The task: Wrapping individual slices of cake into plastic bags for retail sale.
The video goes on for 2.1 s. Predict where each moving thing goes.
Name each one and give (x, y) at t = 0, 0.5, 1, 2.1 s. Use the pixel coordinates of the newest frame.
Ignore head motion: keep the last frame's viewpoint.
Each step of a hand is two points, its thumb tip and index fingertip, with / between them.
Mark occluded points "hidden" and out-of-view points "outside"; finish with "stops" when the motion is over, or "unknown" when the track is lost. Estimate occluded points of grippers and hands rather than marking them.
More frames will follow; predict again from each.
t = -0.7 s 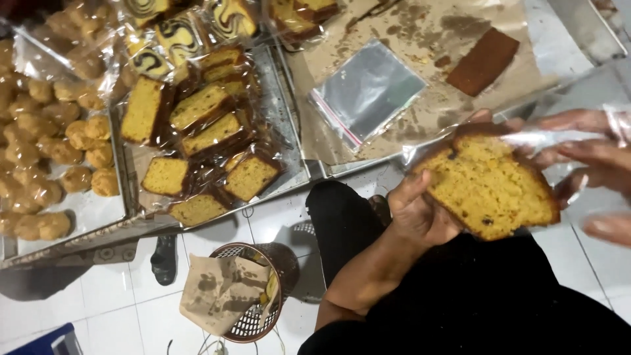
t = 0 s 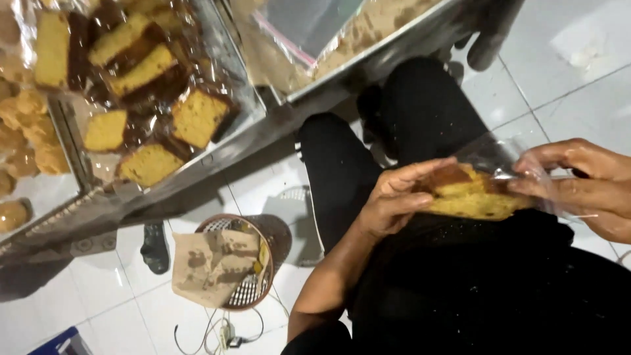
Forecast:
yellow cake slice in clear plastic bag: (473, 192) (465, 201) (475, 219) (462, 219)
left hand: (426, 203)/(449, 161) (424, 211)/(430, 181) (436, 238)/(440, 213) (448, 241)/(444, 202)
right hand: (555, 188)/(520, 184) (519, 205)/(516, 198) (539, 193)/(515, 175) (492, 211)/(477, 198)

